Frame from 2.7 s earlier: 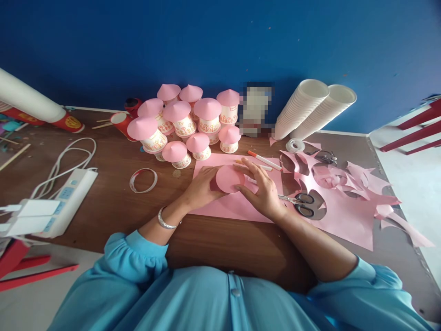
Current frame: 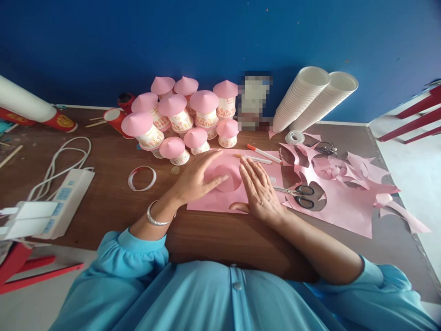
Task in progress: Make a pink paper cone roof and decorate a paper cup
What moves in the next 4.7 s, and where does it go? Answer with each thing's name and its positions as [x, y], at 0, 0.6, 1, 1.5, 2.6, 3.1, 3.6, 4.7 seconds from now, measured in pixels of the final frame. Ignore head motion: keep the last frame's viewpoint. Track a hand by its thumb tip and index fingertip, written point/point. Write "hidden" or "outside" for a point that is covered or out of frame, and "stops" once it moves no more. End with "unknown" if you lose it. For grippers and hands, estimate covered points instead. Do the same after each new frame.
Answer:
left hand: [227, 176]/[225, 154] [221, 170]/[214, 180] [220, 174]/[213, 184] [219, 174]/[213, 183] [218, 170]/[212, 180] [220, 179]/[223, 168] [214, 179]/[220, 165] [222, 192]/[223, 178]
right hand: [229, 201]/[238, 164] [223, 208]/[236, 169] [223, 209]/[237, 169] [232, 185]/[226, 165] [223, 192]/[221, 169] [224, 190]/[221, 169] [224, 190]/[220, 167] [220, 205]/[206, 188]

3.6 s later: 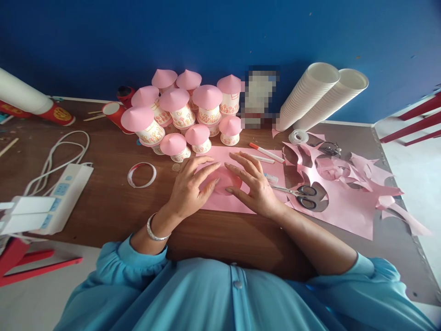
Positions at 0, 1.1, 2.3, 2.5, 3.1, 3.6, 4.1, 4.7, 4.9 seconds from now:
paper cup with pink cone roof: [227, 179] [223, 180] [227, 179] [226, 178] [224, 178] [207, 166] [207, 166] [176, 169] [156, 173]
left hand: [216, 177]/[222, 164] [223, 191]/[224, 176] [226, 190]/[223, 169] [226, 188]/[223, 170] [229, 189]/[224, 174] [218, 176]/[207, 159] [215, 174]/[207, 160] [189, 181]/[177, 164] [172, 183]/[156, 166]
right hand: [226, 189]/[222, 165] [221, 203]/[207, 186] [227, 197]/[230, 160] [220, 189]/[215, 165] [223, 181]/[220, 158] [235, 174]/[230, 159] [226, 179]/[218, 172] [227, 181]/[232, 187] [227, 182]/[235, 191]

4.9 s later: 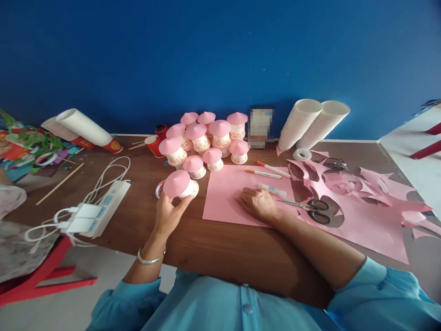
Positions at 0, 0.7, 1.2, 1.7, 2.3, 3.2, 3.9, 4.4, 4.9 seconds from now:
paper cup with pink cone roof: [180, 186] [170, 168] [179, 159] [187, 154] [189, 153] [208, 144] [209, 146] stops
left hand: [192, 194]/[180, 180] [185, 178]/[168, 164] [190, 171]/[175, 158] [194, 167]/[181, 158] [194, 166]/[183, 158] [211, 158]/[201, 148] [211, 159]/[201, 149] [211, 161]/[201, 150] [202, 168]/[192, 152]

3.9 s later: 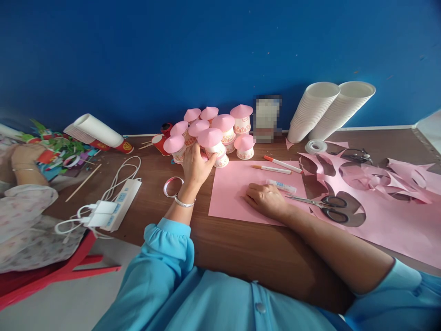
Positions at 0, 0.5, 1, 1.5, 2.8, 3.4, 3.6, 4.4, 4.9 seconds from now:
paper cup with pink cone roof: [212, 142] [213, 144] [212, 145] [212, 145] [211, 169] [210, 165] [217, 167] [220, 139] [203, 147]
left hand: [215, 155]/[204, 146] [215, 157]/[204, 147] [206, 165]/[194, 149] [204, 182]/[205, 185] [196, 181]/[200, 187] [198, 181]/[201, 186] [203, 182]/[206, 189] [184, 172]/[182, 175] [187, 173]/[182, 170]
right hand: [245, 193]/[252, 200] [245, 192]/[252, 200] [245, 192]/[253, 201] [223, 164]/[232, 149] [206, 183]/[216, 171] [214, 183]/[216, 162] [212, 185]/[218, 164] [212, 161]/[220, 142] [199, 160]/[206, 143]

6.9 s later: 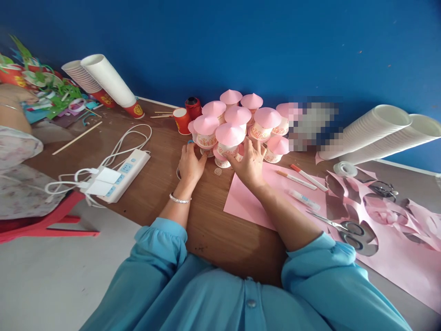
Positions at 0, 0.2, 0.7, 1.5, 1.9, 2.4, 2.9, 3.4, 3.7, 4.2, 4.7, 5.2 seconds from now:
pink paper sheet with curved cutouts: [403, 261] [403, 261] [403, 261] [403, 261] [403, 261] [403, 261] [403, 261] [403, 261] [403, 261] [403, 261] [403, 261] [400, 235]
left hand: [206, 152]/[199, 148] [205, 153]/[202, 152] [212, 161]/[212, 159] [218, 164]/[220, 161] [218, 164]/[220, 161] [218, 164]/[220, 160] [219, 165]/[220, 162] [212, 161]/[210, 165] [231, 166]/[221, 176] [272, 194]/[281, 188] [266, 194]/[273, 189] [265, 195]/[272, 190]
right hand: [227, 152]/[237, 138] [228, 152]/[237, 140] [231, 152]/[237, 140] [228, 154]/[238, 140] [228, 155]/[236, 139] [229, 154]/[237, 138] [237, 155]/[244, 136] [275, 195]/[270, 187] [316, 203]/[311, 197] [303, 200]/[296, 195] [322, 201]/[315, 195] [407, 213]/[389, 218]

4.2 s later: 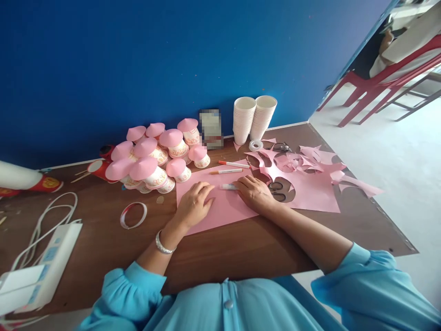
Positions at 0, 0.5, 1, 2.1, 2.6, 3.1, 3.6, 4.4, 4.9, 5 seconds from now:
pink paper sheet with curved cutouts: [312, 191] [312, 191] [304, 176] [220, 222] [231, 201] [226, 213] [222, 222] [226, 212] [230, 211] [227, 212]
right hand: [239, 187]/[234, 186] [245, 182]/[241, 179] [284, 165]/[283, 172] [223, 211]/[216, 193] [240, 198]/[247, 201] [236, 211]/[230, 204] [234, 222]/[230, 219] [227, 221]/[219, 212] [230, 218]/[228, 197] [225, 225]/[218, 203]

